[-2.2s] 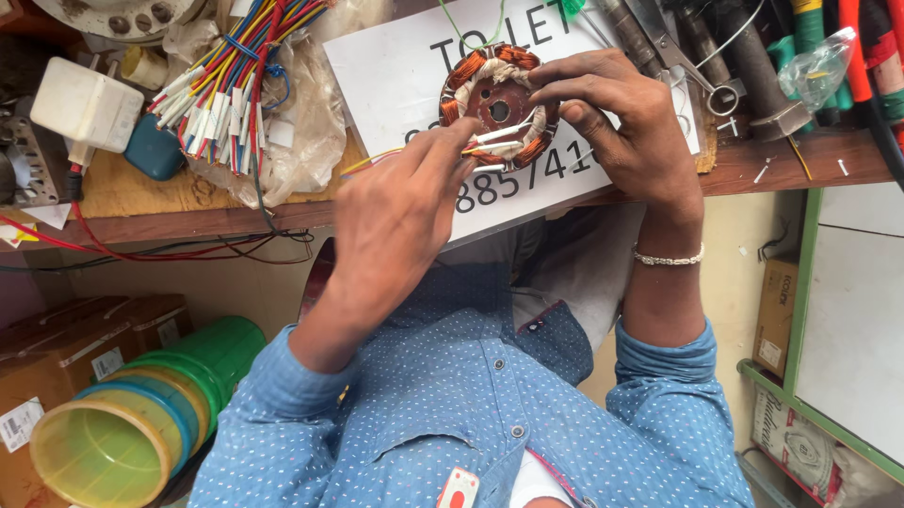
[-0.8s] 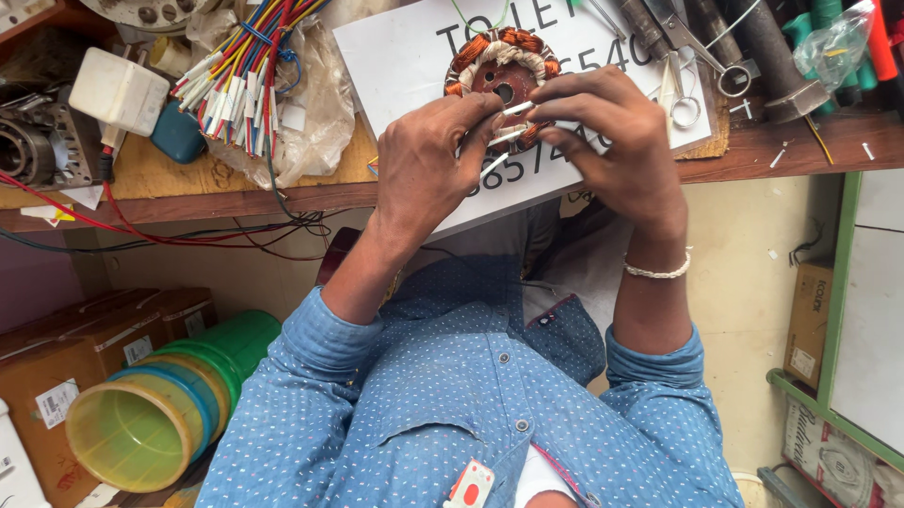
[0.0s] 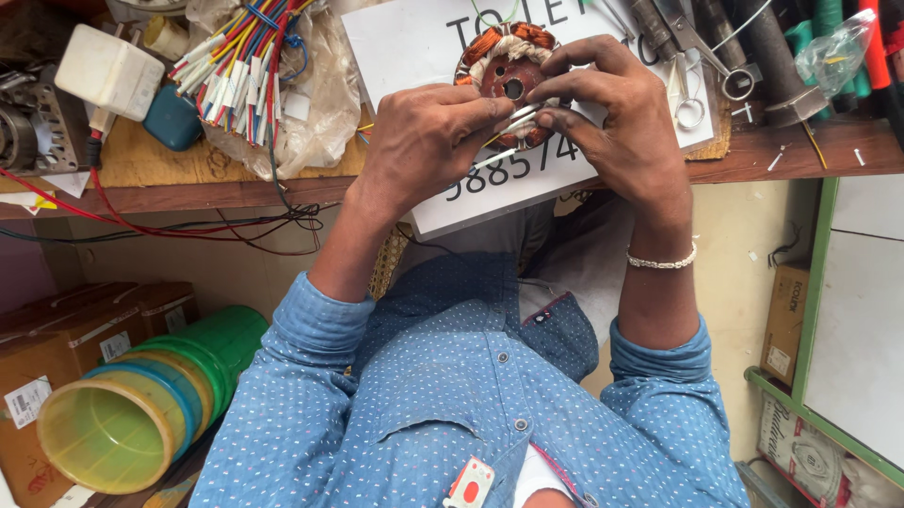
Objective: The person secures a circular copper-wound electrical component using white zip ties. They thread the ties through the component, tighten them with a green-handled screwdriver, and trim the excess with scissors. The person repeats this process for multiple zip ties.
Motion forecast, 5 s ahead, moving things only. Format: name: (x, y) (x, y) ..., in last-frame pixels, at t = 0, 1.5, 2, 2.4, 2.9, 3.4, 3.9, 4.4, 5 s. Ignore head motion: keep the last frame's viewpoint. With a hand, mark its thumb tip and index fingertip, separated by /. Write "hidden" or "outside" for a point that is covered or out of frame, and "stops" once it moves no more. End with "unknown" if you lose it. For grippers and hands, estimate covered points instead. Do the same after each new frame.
copper-wound circular stator: (513, 87) (527, 102) (526, 110) (527, 107) stops
left hand: (503, 119)/(511, 105) (526, 166)/(527, 128) (529, 167)/(519, 142) (532, 161)/(517, 147) (532, 159)/(517, 140) (525, 159)/(505, 144) (528, 160)/(508, 142) (527, 160)/(515, 134) (508, 147)/(513, 127)
right hand: (537, 119)/(534, 93) (551, 143)/(549, 126) (554, 154)/(549, 137) (557, 154)/(546, 126) (552, 149)/(552, 119) (547, 160)/(546, 136) (544, 143)/(557, 129) (543, 147)/(531, 123) (533, 143)/(533, 123)

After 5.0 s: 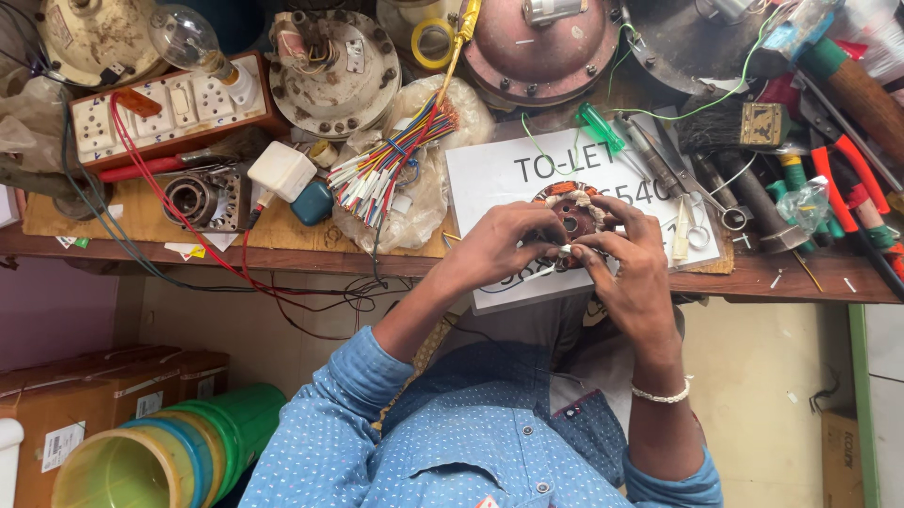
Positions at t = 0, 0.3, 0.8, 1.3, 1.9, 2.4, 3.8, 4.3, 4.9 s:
right hand: (576, 253)/(577, 239) (575, 248)/(578, 238) (547, 288)/(551, 278) (567, 263)/(574, 258) (579, 265)/(582, 255) (606, 250)/(606, 244) (614, 237)/(619, 217) (593, 249)/(613, 236) (595, 260)/(600, 249)

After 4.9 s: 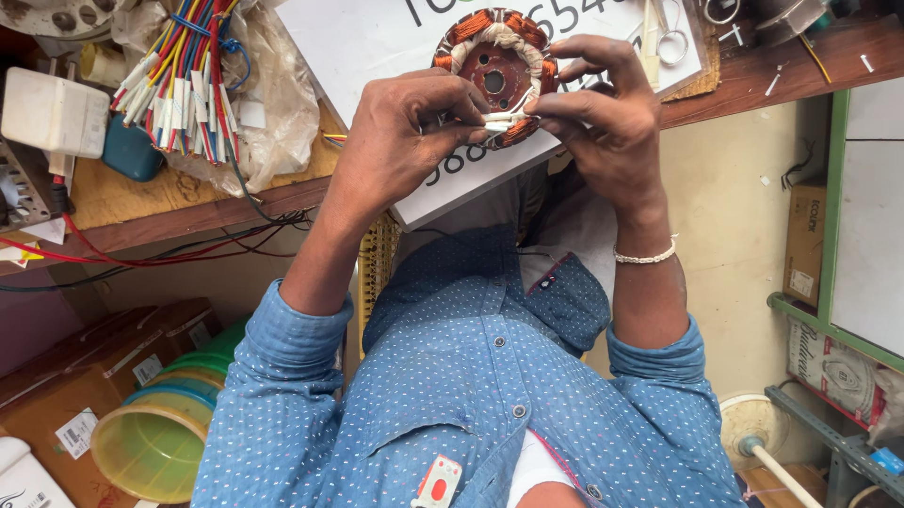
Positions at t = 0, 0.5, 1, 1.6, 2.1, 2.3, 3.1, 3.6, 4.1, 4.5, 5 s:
large steel scissors: (689, 17) (689, 17) (689, 17) outside (704, 63) (712, 81) (837, 150) (779, 116) (782, 157) (594, 232) (572, 221)
cream insulation paper strip: (650, 45) (650, 45) (650, 45) (650, 45) (662, 84) (656, 52) (656, 148) (628, 151) (629, 114) (583, 87) (567, 95)
left hand: (479, 134)/(477, 118) (480, 138)/(477, 120) (486, 132)/(482, 119) (486, 124)/(477, 120) (649, 150)/(683, 66) (649, 152)/(688, 83) (633, 176)/(676, 135) (626, 166)/(642, 149) (633, 156)/(635, 127) (588, 135)/(582, 78) (565, 139)/(584, 82)
right hand: (530, 121)/(533, 104) (560, 120)/(553, 101) (608, 198)/(594, 178) (708, 26)/outside (700, 147)/(750, 86) (689, 158)/(769, 84) (720, 150)/(737, 117) (704, 174)/(675, 132) (667, 153)/(691, 142) (589, 333)/(541, 263) (579, 345)/(525, 266)

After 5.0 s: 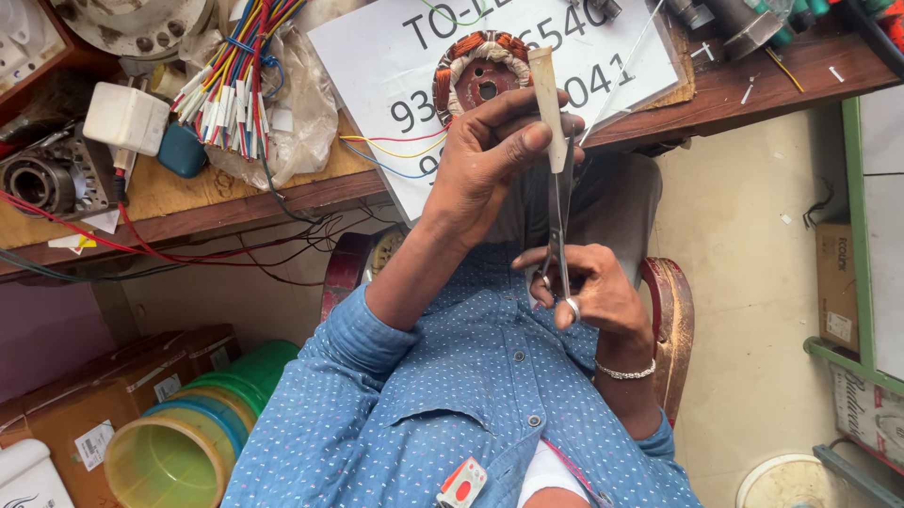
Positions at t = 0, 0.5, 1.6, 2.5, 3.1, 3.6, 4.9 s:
large steel scissors: (559, 219) (555, 222) (523, 243) (536, 247) (543, 241) (557, 247) (614, 118)
cream insulation paper strip: (548, 110) (532, 114) (480, 91) (510, 178) (523, 173) (526, 176) hidden
left hand: (538, 133)/(558, 95) (529, 140)/(544, 100) (476, 106)/(500, 78) (508, 172)/(455, 50) (518, 170)/(450, 50) (527, 172)/(479, 45) (476, 64)/outside
right hand: (566, 327)/(521, 266) (570, 325)/(527, 270) (521, 340)/(510, 311) (521, 334)/(516, 298) (534, 336)/(525, 297) (545, 335)/(537, 313) (573, 187)/(574, 165)

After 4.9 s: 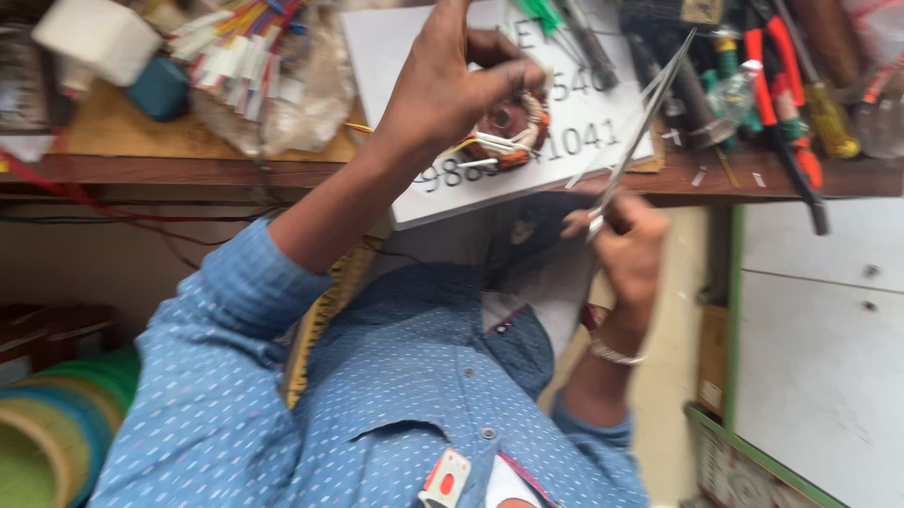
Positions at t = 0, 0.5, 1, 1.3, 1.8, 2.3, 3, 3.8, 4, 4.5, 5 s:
copper-wound circular stator: (501, 120) (501, 120) (501, 120) (501, 120) (501, 120) (501, 120) (501, 120) (501, 120) (501, 120) (511, 90) (515, 95)
large steel scissors: (626, 158) (620, 47) (622, 71) stops
cream insulation paper strip: hidden outside (507, 28) (479, 43) (436, 67) stops
short cream insulation paper piece: hidden hidden hidden (542, 111) hidden hidden hidden (603, 188) (536, 122) (501, 122) hidden
left hand: (531, 74)/outside outside (509, 27)/(515, 13) (488, 47)/outside (531, 168)/(532, 151) (466, 214)/(455, 209) (522, 200)/(510, 180) (514, 212)/(513, 173) (467, 178)/(462, 115) (479, 144)/(489, 94) (497, 142)/(492, 111)
right hand: (575, 212)/(578, 192) (664, 106)/(668, 74) (526, 36)/(537, 8) (560, 104)/(553, 94) (557, 167)/(555, 168) (577, 217)/(580, 219) (549, 222)/(542, 220) (592, 182)/(592, 178) (548, 118)/(548, 110) (519, 123)/(526, 49) (509, 123)/(505, 60)

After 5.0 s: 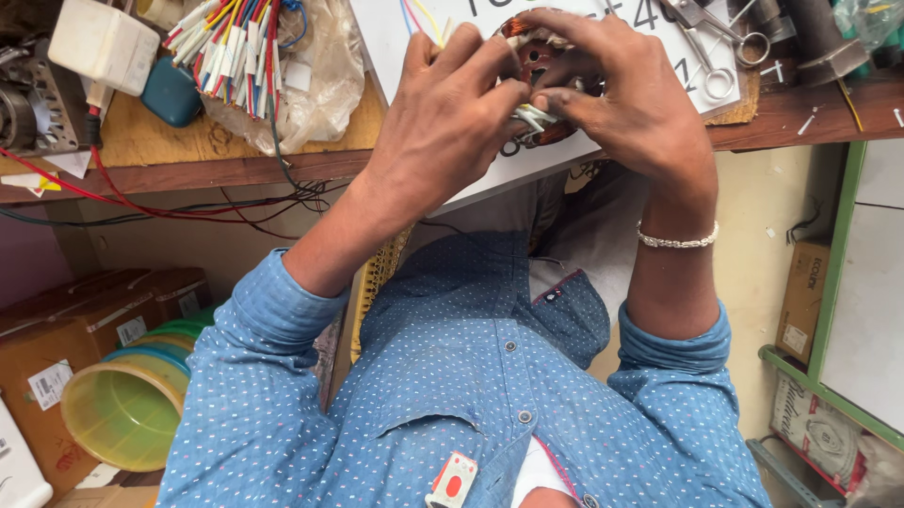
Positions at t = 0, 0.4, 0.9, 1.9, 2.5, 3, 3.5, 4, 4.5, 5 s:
left hand: (526, 129)/(517, 91) (528, 135)/(519, 104) (526, 139)/(528, 91) (537, 138)/(524, 120) (547, 150)/(507, 110) (548, 147)/(513, 115) (550, 142)/(520, 114) (525, 136)/(524, 116) (541, 133)/(541, 122) (548, 143)/(546, 66)
right hand: (540, 102)/(530, 21) (561, 89)/(563, 85) (548, 116)/(554, 102) (548, 127)/(551, 109) (548, 126)/(548, 100) (566, 119)/(562, 89) (559, 119)/(563, 90) (558, 119)/(562, 90) (559, 128)/(563, 95) (560, 137)/(558, 106)

